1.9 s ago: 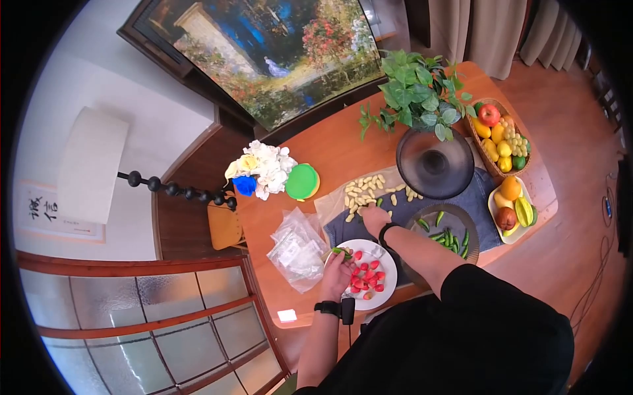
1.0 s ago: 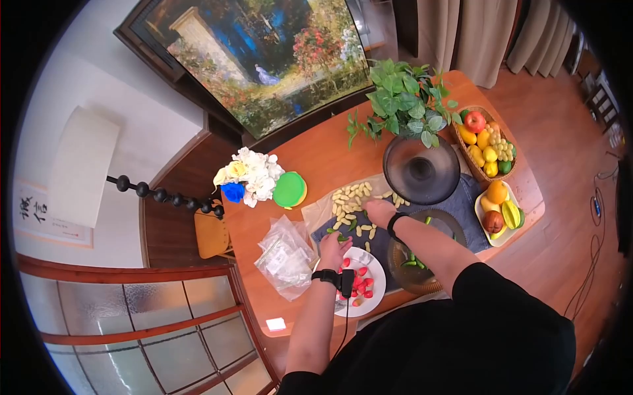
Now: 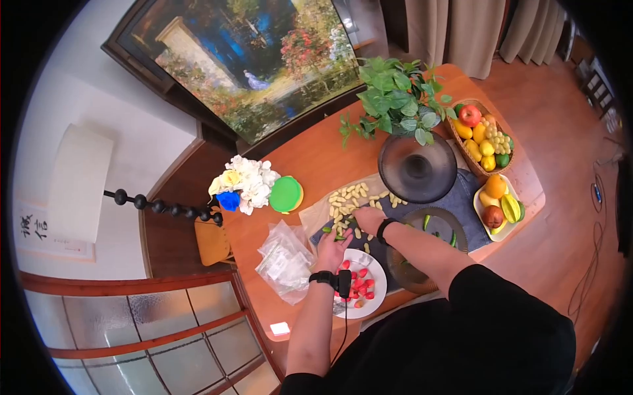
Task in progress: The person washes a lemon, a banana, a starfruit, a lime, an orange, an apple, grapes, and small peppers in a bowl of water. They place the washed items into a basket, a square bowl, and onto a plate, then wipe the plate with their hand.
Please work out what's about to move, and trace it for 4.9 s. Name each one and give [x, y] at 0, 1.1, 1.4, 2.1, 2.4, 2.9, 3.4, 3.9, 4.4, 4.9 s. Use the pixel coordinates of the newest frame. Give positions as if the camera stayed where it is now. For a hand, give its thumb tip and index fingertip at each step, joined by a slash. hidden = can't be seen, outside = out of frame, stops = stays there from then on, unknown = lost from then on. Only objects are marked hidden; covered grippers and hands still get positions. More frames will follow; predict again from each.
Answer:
small green peppers: [337, 235] [413, 249] [417, 257] [417, 257] [417, 257] [432, 269] [425, 269] [426, 259] stops
handful of small green peppers: [434, 256] [434, 256] [434, 256] [434, 256] [434, 256] [441, 266] [430, 277] [433, 267] [426, 275] [432, 276]
left hand: [333, 228]/[337, 226] [407, 252]/[410, 243] [406, 256]/[406, 250] [370, 234]/[372, 231] [372, 235]/[372, 228] [421, 272]/[418, 250] [422, 255]/[421, 251] [415, 249]/[411, 235] [420, 252]/[418, 246] [414, 239]/[422, 245]
right hand: [360, 217]/[359, 217] [453, 259]/[452, 261] [445, 275]/[444, 272] [438, 245]/[437, 229] [416, 247]/[413, 227] [444, 257]/[441, 247] [421, 270]/[418, 259] [440, 243]/[440, 229] [424, 261]/[419, 253] [435, 255]/[423, 250]

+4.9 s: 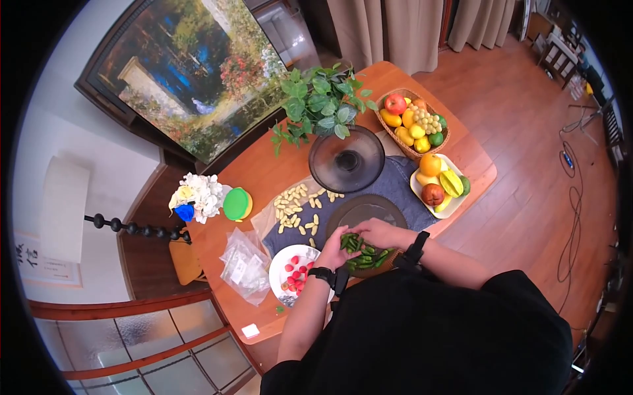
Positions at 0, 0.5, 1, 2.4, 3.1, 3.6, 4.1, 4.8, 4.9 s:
small green peppers: [350, 242] [337, 249] [305, 278] [287, 268] [290, 264] [284, 266] stops
handful of small green peppers: [367, 257] [357, 251] [343, 249] [342, 249] [344, 249] [347, 242] [353, 249] [349, 245] [347, 245]
left hand: [346, 225]/[356, 230] [336, 236]/[339, 236] [301, 266]/[306, 266] [293, 268]/[291, 260] [294, 268]/[287, 256] [318, 257]/[318, 247] [350, 255]/[343, 238] [336, 227]/[342, 231] [337, 224]/[347, 230]
right hand: [364, 237]/[354, 233] [370, 259]/[370, 236] [342, 265]/[347, 249] [345, 266]/[346, 257] [351, 259]/[349, 255] [350, 222]/[343, 213] [353, 254]/[354, 246] [346, 235]/[344, 236] [344, 236]/[342, 235]

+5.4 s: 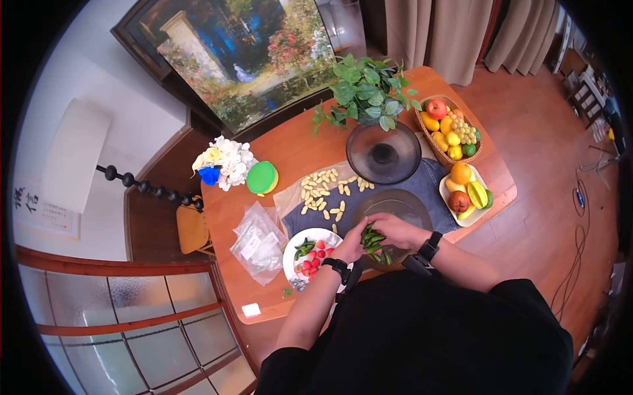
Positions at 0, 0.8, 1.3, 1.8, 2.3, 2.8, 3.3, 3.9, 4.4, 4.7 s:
handful of small green peppers: [371, 238] [330, 238] [286, 251] [291, 251] [297, 254] stops
few small green peppers: [381, 257] [381, 257] [375, 253] [371, 252] [380, 254] [385, 257] [377, 252] [379, 256] [375, 257] [365, 256]
left hand: [366, 218]/[378, 223] [325, 225]/[334, 228] [290, 246]/[287, 249] [298, 246]/[293, 247] [291, 243]/[289, 248] [282, 256]/[283, 259] [366, 247]/[370, 236] [368, 251]/[369, 247] [373, 246]/[369, 249] [371, 240]/[366, 240]
right hand: [372, 227]/[365, 224] [391, 227]/[388, 216] [364, 233]/[364, 221] [380, 260]/[379, 249] [392, 261]/[391, 249] [401, 266]/[395, 259] [381, 262]/[375, 249] [379, 261]/[372, 252] [371, 254]/[367, 250] [372, 248]/[367, 245]

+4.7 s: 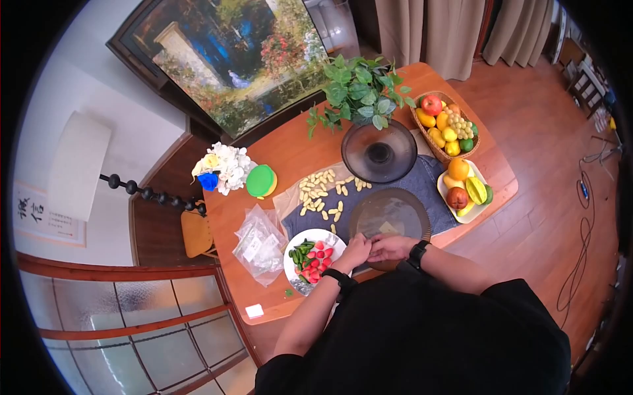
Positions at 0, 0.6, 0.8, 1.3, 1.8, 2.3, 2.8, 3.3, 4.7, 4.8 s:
few small green peppers: [362, 255] [339, 252] [315, 255] stops
handful of peanuts: [315, 186] [315, 186] [315, 186] [315, 186] [315, 186] [318, 185] [316, 194] [322, 202] [388, 242] [388, 242]
left hand: [368, 240]/[364, 239] [336, 242]/[341, 242] [309, 250]/[313, 247] [295, 254]/[298, 250] [304, 204]/[291, 196] [311, 190]/[298, 179] [313, 190]/[303, 178] [313, 192]/[316, 184] [312, 205]/[306, 198] [308, 202]/[302, 191]
right hand: [369, 248]/[364, 244] [343, 253]/[344, 248] [319, 257]/[318, 252] [317, 251]/[312, 248] [384, 215]/[378, 206] [322, 186]/[317, 174] [313, 190]/[305, 175] [312, 189]/[310, 183] [340, 201]/[336, 191] [338, 198]/[336, 189]

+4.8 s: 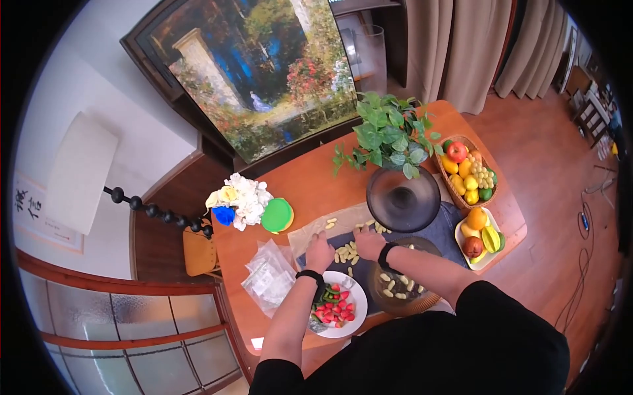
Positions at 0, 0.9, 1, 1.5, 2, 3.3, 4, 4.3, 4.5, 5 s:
handful of peanuts: [366, 229] [355, 235] [357, 235] [353, 238] [350, 239] [352, 238] [357, 236] [400, 258] [403, 273] [414, 261]
left hand: [330, 246]/[323, 234] [341, 231]/[339, 221] [345, 231]/[342, 221] [326, 238]/[320, 236] [331, 243]/[319, 241] [353, 239]/[348, 225] [364, 239]/[356, 226] [404, 266]/[400, 246] [395, 268]/[396, 250] [340, 251]/[329, 242]
right hand: [361, 245]/[359, 235] [359, 239]/[363, 225] [364, 237]/[371, 224] [363, 235]/[367, 225] [357, 231]/[360, 223] [352, 227]/[357, 226] [355, 233]/[351, 233] [401, 255]/[397, 252] [406, 264]/[403, 260] [361, 246]/[365, 238]

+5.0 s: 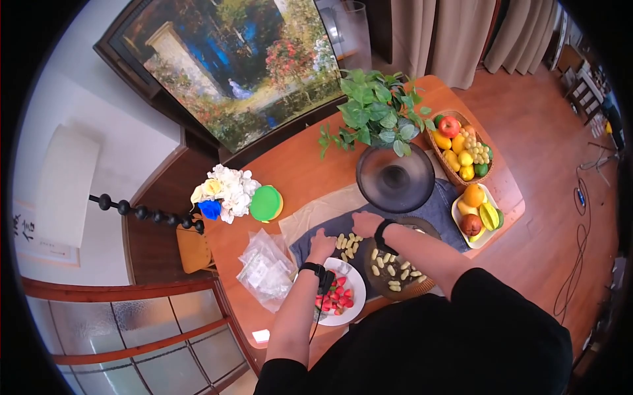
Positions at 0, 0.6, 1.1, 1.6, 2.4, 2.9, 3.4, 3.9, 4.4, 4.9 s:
small handful of peanuts: [347, 244] [342, 242] [370, 247] [404, 243] stops
few peanuts: hidden [351, 255] [351, 255] [351, 255] [342, 254] [337, 254] [339, 246] [338, 232] [386, 242] [388, 246]
small red strawberry: hidden hidden hidden hidden hidden hidden hidden [327, 234] [330, 273] [334, 273]
left hand: [334, 236]/[322, 227] [337, 230]/[340, 232] [359, 228]/[375, 229] [334, 236]/[339, 237] [336, 237]/[330, 245] [335, 247]/[334, 250] [334, 242]/[337, 241] [324, 232]/[327, 227] [327, 273]/[327, 268] [347, 295]/[346, 293]
right hand: [355, 229]/[359, 220] [338, 241]/[340, 238] [368, 236]/[367, 230] [366, 243]/[364, 236] [343, 259]/[342, 256] [337, 253]/[341, 251] [337, 241]/[337, 244] [339, 229]/[338, 235] [389, 244]/[386, 238] [337, 232]/[336, 230]

